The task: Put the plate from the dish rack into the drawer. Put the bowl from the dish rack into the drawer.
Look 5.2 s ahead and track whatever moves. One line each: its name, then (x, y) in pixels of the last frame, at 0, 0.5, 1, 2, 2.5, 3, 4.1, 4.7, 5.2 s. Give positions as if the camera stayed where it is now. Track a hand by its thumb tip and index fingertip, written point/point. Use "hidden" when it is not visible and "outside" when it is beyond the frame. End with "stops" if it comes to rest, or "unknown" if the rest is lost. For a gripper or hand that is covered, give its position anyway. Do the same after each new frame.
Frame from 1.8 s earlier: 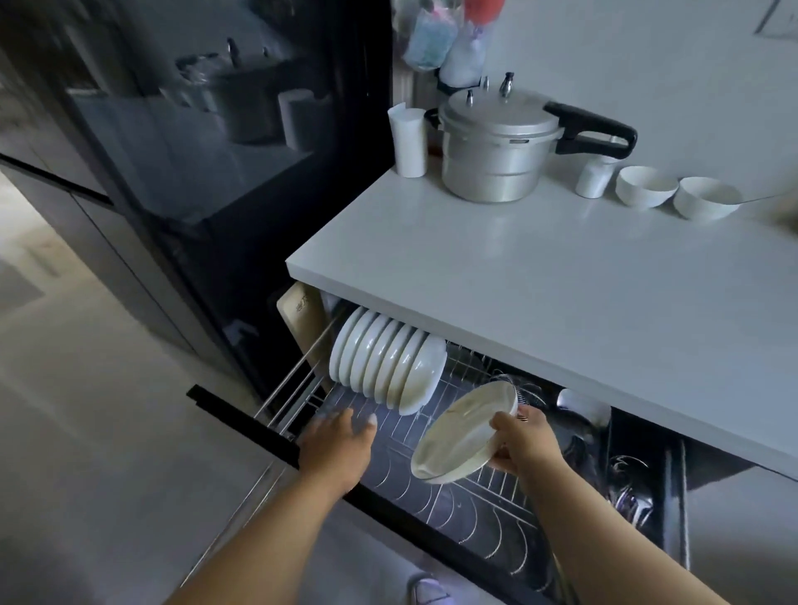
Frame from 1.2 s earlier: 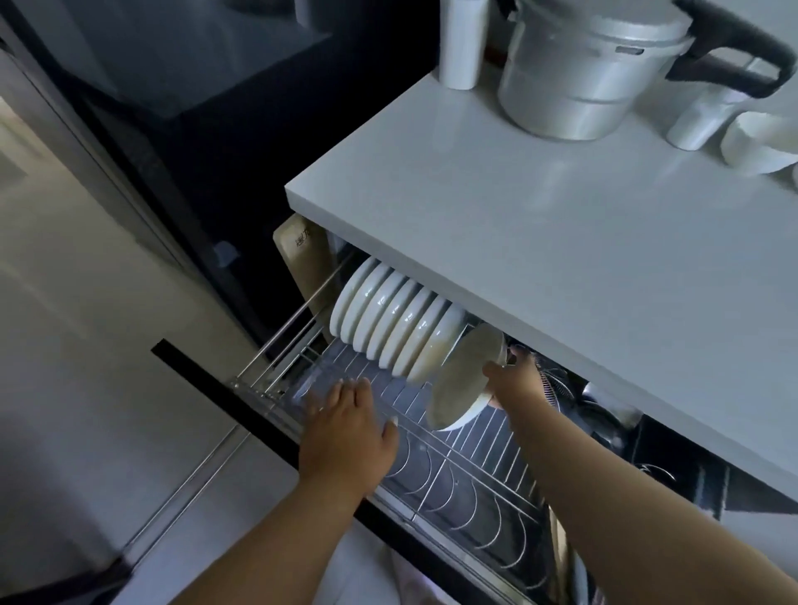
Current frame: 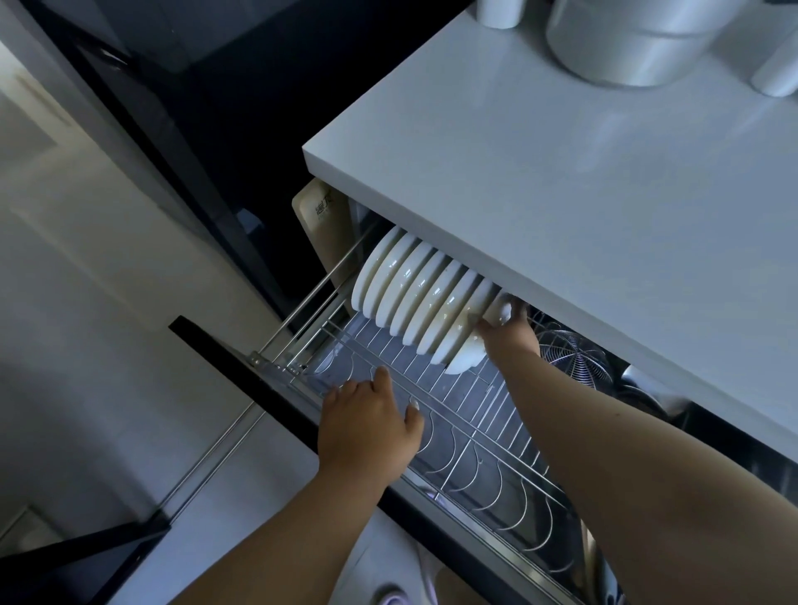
left hand: (410, 397)/(379, 360) (412, 391)/(384, 378) (467, 459)/(478, 437) outside unknown
right hand: (470, 313)/(518, 295) (455, 356)/(486, 345) (564, 448)/(549, 454) outside unknown

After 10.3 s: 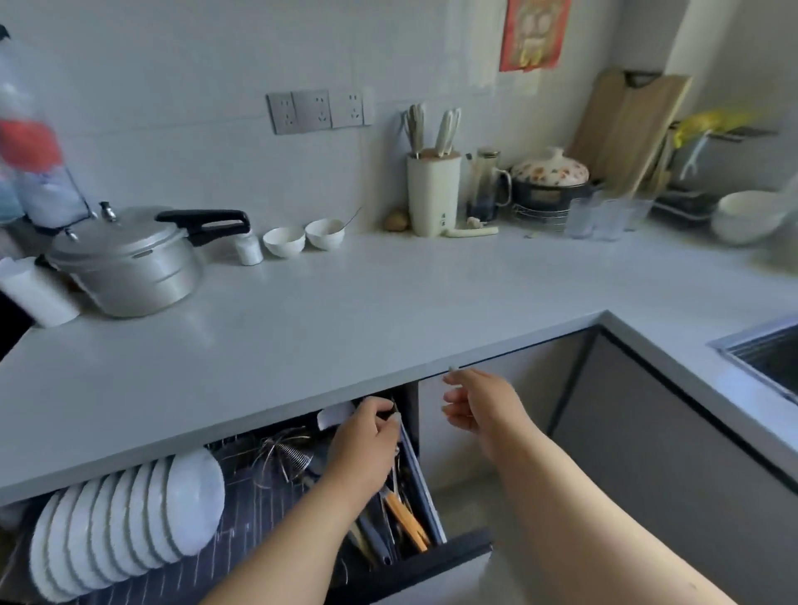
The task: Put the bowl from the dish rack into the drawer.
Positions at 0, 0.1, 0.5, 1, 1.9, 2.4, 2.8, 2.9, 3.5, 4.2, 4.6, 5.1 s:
white bowl: hidden hidden outside outside outside outside outside outside (796, 323) (492, 346) (273, 472) (137, 592)
left hand: (395, 411)/(397, 402) (450, 403)/(453, 393) (626, 363)/(627, 359) (778, 359)/(770, 354) (778, 341)/(765, 317) (786, 335)/(770, 316) (779, 329)/(762, 321) (793, 313)/(778, 317) (766, 303)/(770, 323) (452, 340)/(471, 362) (136, 508)/(166, 514) outside
right hand: (448, 373)/(444, 381) (502, 364)/(499, 372) (685, 335)/(681, 338) outside outside outside outside outside outside (524, 324)/(513, 338) (295, 442)/(298, 458) (125, 566)/(158, 568)

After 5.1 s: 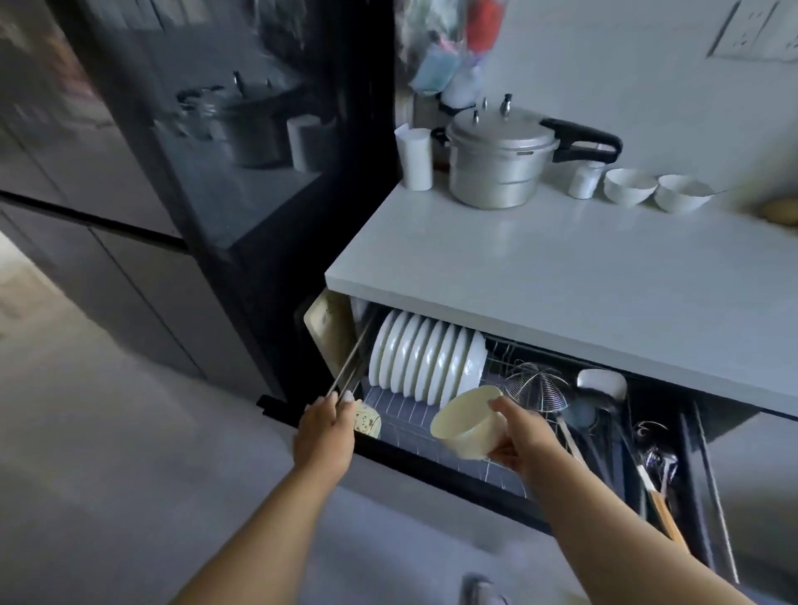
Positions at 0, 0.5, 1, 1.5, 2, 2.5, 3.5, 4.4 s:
white bowl: (470, 423) (409, 426) (389, 434) (375, 435) (387, 432) stops
left hand: (345, 391)/(350, 409) (332, 375)/(314, 362) (345, 376)/(330, 361) (344, 378)/(330, 364) (347, 374)/(333, 363) (397, 369)/(391, 353) outside outside
right hand: (485, 403)/(493, 418) (410, 410)/(432, 419) (381, 422)/(407, 424) (363, 423)/(397, 423) (377, 385)/(400, 391) (447, 359)/(448, 367) outside outside

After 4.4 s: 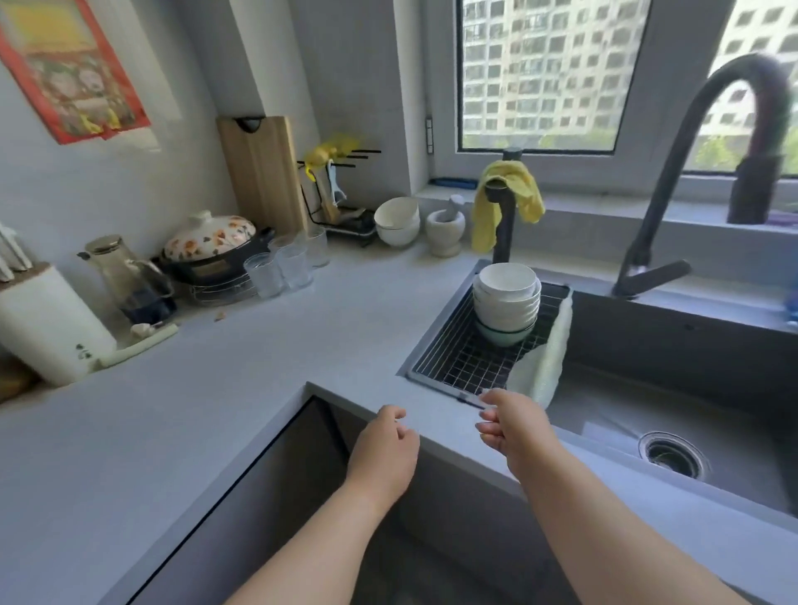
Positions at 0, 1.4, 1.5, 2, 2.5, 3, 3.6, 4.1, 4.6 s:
white bowl: (507, 282) (500, 265) (503, 256) (491, 276) (438, 334) (292, 446) outside hidden hidden
left hand: (409, 422)/(402, 403) (443, 339)/(431, 317) (443, 339)/(431, 319) (438, 312)/(439, 314) (413, 333)/(425, 336) (254, 437)/(281, 428) outside unknown
right hand: (483, 402)/(482, 400) (532, 281)/(533, 287) (538, 273)/(536, 278) (534, 290)/(534, 296) (474, 333)/(478, 339) (339, 415)/(332, 423) outside unknown

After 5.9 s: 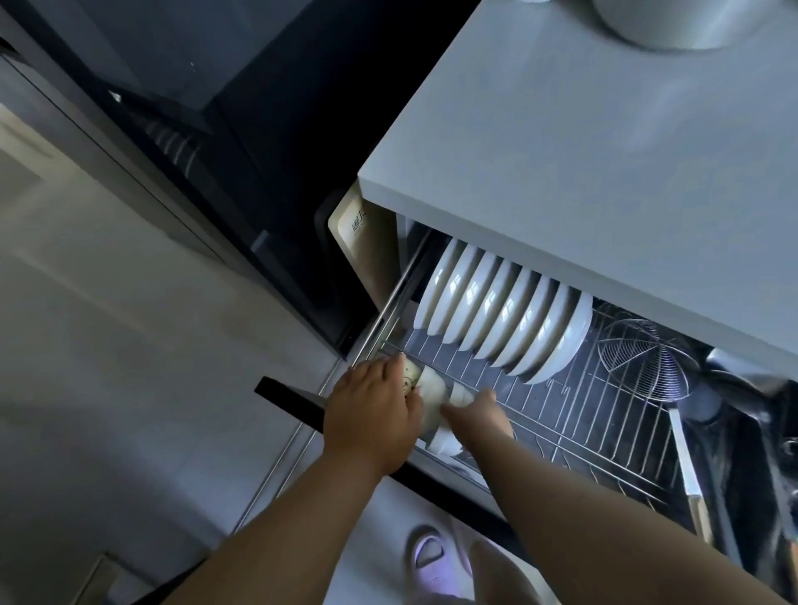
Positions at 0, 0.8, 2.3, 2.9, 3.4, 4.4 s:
left hand: (414, 387)/(399, 352) (415, 383)/(402, 349) outside outside unknown
right hand: (443, 404)/(477, 400) (459, 381)/(486, 386) outside unknown

